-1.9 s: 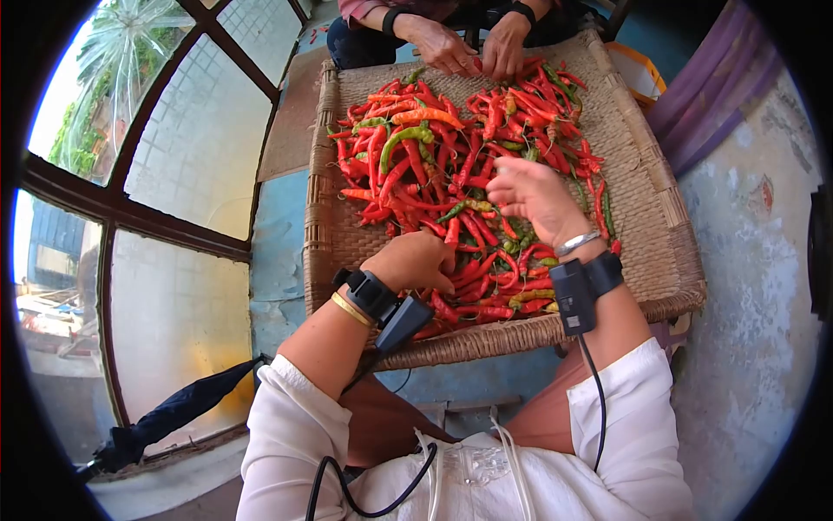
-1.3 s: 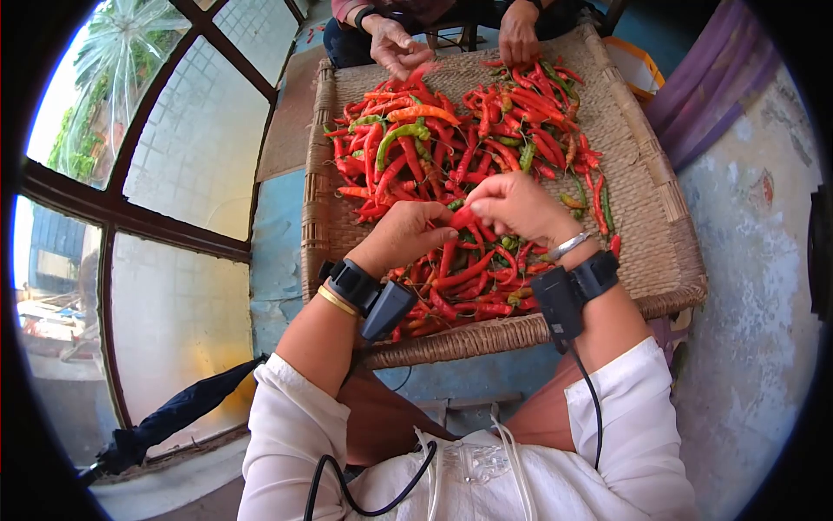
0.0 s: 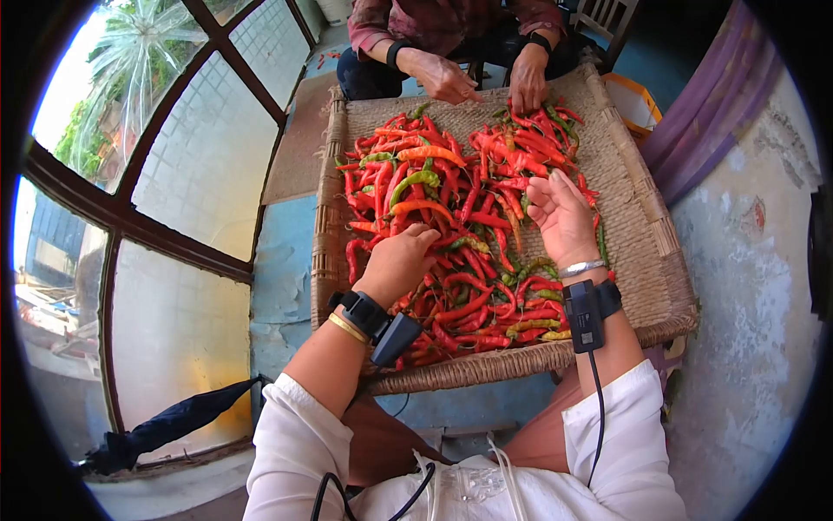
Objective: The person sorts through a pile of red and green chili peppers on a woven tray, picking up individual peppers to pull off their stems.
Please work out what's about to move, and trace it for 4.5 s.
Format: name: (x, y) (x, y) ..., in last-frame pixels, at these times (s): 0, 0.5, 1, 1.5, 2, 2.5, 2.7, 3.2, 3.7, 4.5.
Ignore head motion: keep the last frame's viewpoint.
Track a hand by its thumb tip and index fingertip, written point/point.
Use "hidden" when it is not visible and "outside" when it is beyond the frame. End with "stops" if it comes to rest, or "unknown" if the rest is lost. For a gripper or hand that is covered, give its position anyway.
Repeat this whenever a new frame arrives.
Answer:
red chili pepper: (446, 240) (458, 239) (523, 187) (516, 186) (516, 186) (516, 186) (516, 186) (516, 186) hidden hidden
curved orange-red chili pepper: (420, 204) (420, 204) (420, 204) (428, 225) (459, 249) (547, 167) (547, 167) (547, 167) hidden hidden
green chili pepper: hidden hidden (461, 268) (461, 268) (461, 268) (461, 268) (461, 268) (460, 273) (514, 164) (520, 176)
left hand: (430, 260)/(436, 234) (443, 248)/(445, 235) (430, 236)/(429, 223) (410, 240)/(409, 223) (450, 255)/(456, 239) (421, 246)/(421, 228) (416, 245)/(420, 224) (410, 249)/(413, 227) (422, 251)/(428, 229) (450, 248)/(451, 243)
right hand: (559, 171)/(548, 171) (473, 244)/(470, 254) (526, 186)/(523, 197) (479, 235)/(482, 225) (472, 256)/(471, 243) (529, 190)/(523, 193) (480, 255)/(481, 244) (478, 280)/(477, 269) (521, 185)/(512, 184) (471, 237)/(468, 245)

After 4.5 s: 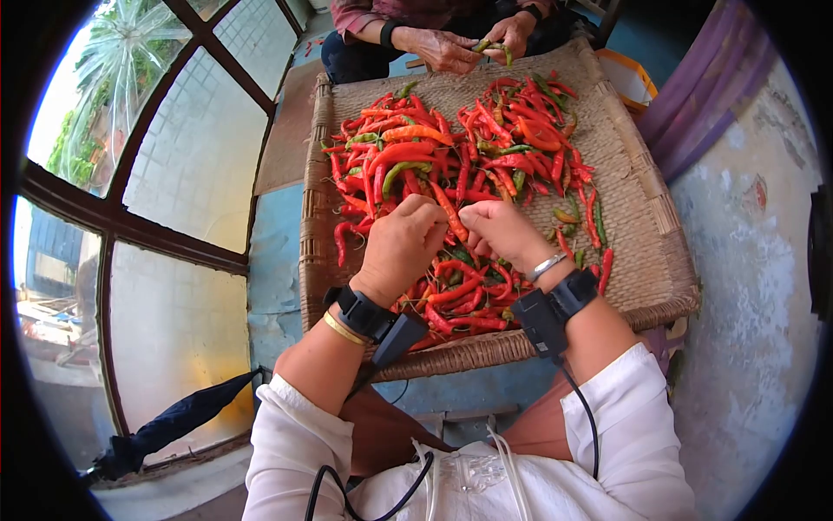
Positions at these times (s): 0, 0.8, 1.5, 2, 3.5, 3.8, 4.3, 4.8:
slender orange chili pepper: hidden hidden (449, 241) (520, 99) (543, 112) hidden hidden hidden
red chili pepper: hidden hidden hidden (412, 211) (528, 135) hidden hidden hidden
left hand: (439, 228)/(439, 222) (433, 239)/(434, 227) (441, 234)/(443, 206) (414, 224)/(410, 205) (428, 233)/(425, 219) (426, 248)/(428, 221) (446, 247)/(447, 240) (436, 260)/(443, 246)
right hand: (461, 216)/(459, 224) (484, 192)/(479, 197) (454, 252)/(441, 235) (535, 153)/(520, 159) (552, 137)/(534, 139) (482, 198)/(478, 194) (466, 226)/(463, 219) (531, 156)/(526, 145)

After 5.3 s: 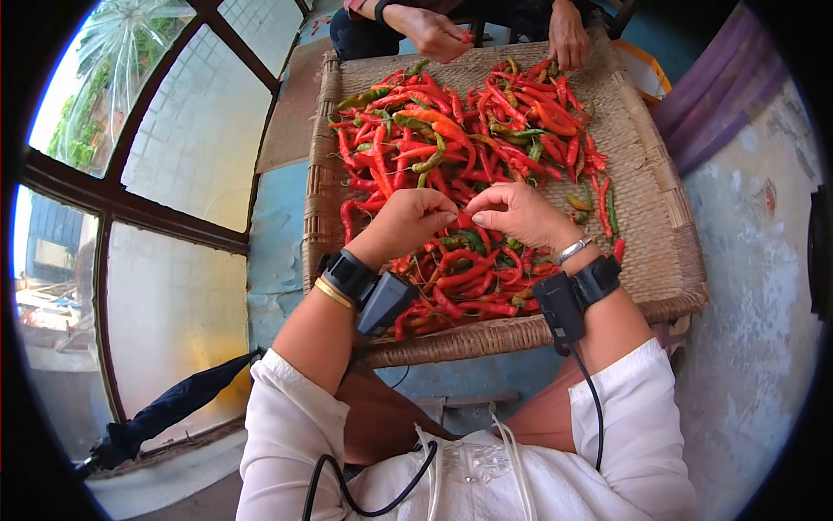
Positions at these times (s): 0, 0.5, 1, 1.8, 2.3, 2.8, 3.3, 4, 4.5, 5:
red chili pepper: (465, 220) (556, 111) hidden hidden hidden hidden hidden hidden hidden hidden
curved red chili pepper: hidden hidden hidden hidden hidden (478, 218) (492, 205) hidden hidden hidden
dark green chili pepper: hidden hidden hidden hidden hidden hidden hidden (462, 250) (475, 213) hidden
left hand: (451, 219)/(453, 216) (439, 222)/(436, 218) (449, 263)/(451, 250) (450, 242)/(457, 227) (456, 259)/(461, 246) (468, 225)/(467, 206) (449, 239)/(445, 232) (454, 257)/(465, 238) (472, 235)/(470, 233) (458, 235)/(461, 226)
right hand: (475, 218)/(472, 211) (533, 146)/(525, 142) (478, 233)/(477, 221) (510, 168)/(500, 169) (472, 247)/(468, 225) (477, 227)/(467, 205) (513, 202)/(500, 194) (503, 254)/(486, 253) (464, 218)/(467, 223) (498, 182)/(494, 182)

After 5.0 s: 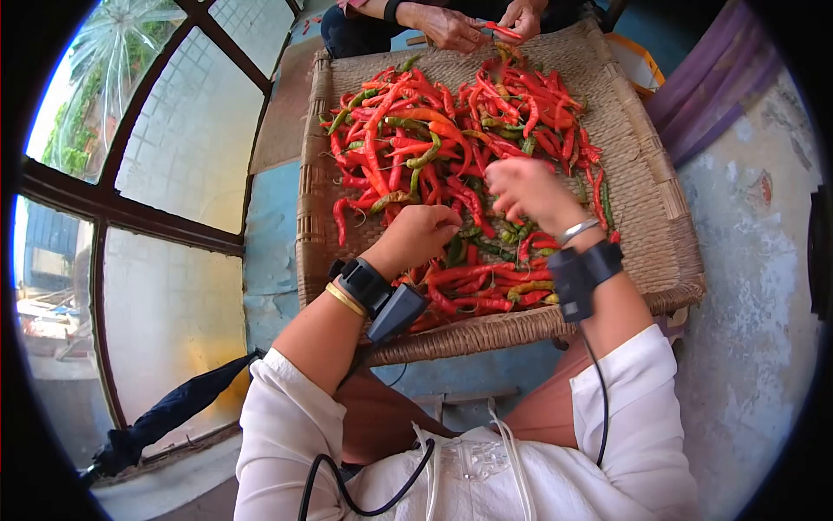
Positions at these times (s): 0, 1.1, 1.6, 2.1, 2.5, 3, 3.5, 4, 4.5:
thick red chili pepper: hidden hidden hidden (421, 158) (466, 202) (493, 227) (536, 127) hidden hidden
long orange chili pepper: hidden hidden hidden hidden hidden hidden hidden (473, 174) (492, 179)
left hand: (452, 231)/(454, 222) (438, 210)/(439, 190) (403, 191)/(390, 140) (406, 198)/(384, 148) (447, 223)/(448, 189) (462, 248)/(457, 225) (438, 243)/(431, 231) (443, 201)/(449, 194) (474, 207)/(472, 212)
right hand: (490, 176)/(486, 176) (551, 121)/(539, 117) (492, 171)/(485, 166) (480, 187)/(475, 181) (473, 215)/(468, 199) (513, 236)/(505, 228) (543, 161)/(555, 129) (462, 205)/(457, 208) (485, 169)/(480, 183)

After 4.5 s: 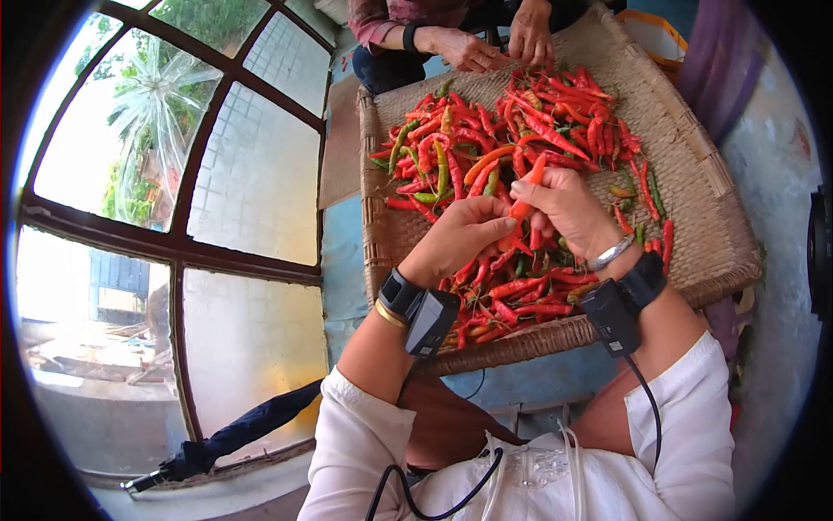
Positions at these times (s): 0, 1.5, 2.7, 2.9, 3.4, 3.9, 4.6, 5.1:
long orange chili pepper: (528, 190) (557, 115) stops
small red chili pepper: hidden hidden hidden hidden hidden hidden (482, 234) (479, 269)
left hand: (514, 220)/(514, 224) (455, 184)/(454, 180) (446, 176)/(456, 175) (441, 171)/(451, 171) (473, 218)/(470, 211) (494, 234)/(479, 226) (471, 216)/(477, 215) (454, 192)/(465, 188)
right hand: (517, 183)/(517, 197) (450, 316)/(457, 296) (427, 335)/(441, 314) (422, 335)/(436, 318) (461, 290)/(440, 269) (416, 315)/(400, 305) (490, 254)/(486, 227) (462, 318)/(444, 304)

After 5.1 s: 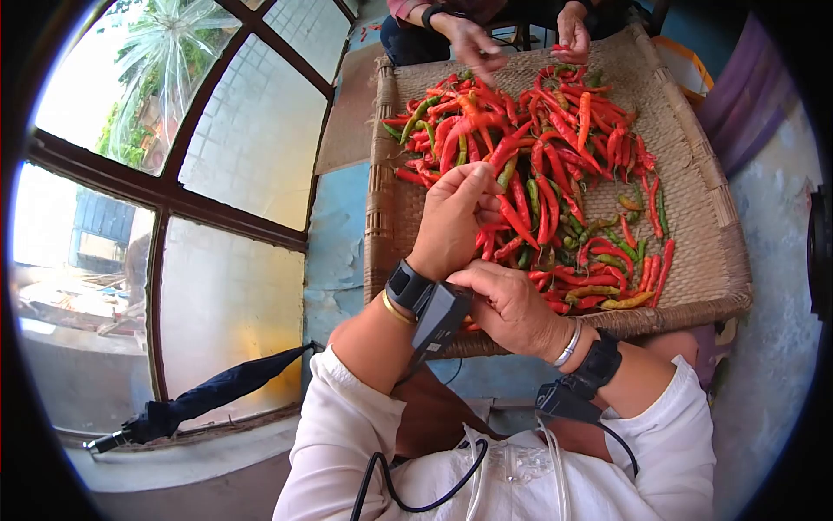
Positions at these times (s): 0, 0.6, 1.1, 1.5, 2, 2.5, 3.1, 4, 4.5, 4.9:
small red chili pepper: (494, 252) (484, 301) (474, 313) (477, 314) (480, 315) (483, 316) (503, 215) hidden hidden hidden
left hand: (480, 169)/(491, 168) (415, 148)/(430, 145) (381, 149)/(404, 141) (384, 154)/(427, 146) (454, 180)/(526, 223) (449, 149)/(479, 169) (486, 169)/(503, 176) (538, 238)/(534, 231) (478, 190)/(484, 188) (470, 233)/(469, 222)
right hand: (470, 300)/(454, 282) (460, 301)/(444, 284) (455, 315)/(438, 306) (457, 337)/(426, 331) (455, 327)/(435, 294) (456, 315)/(452, 306) (511, 233)/(510, 226) (440, 340)/(425, 328) (526, 239)/(523, 210) (526, 238)/(534, 226)

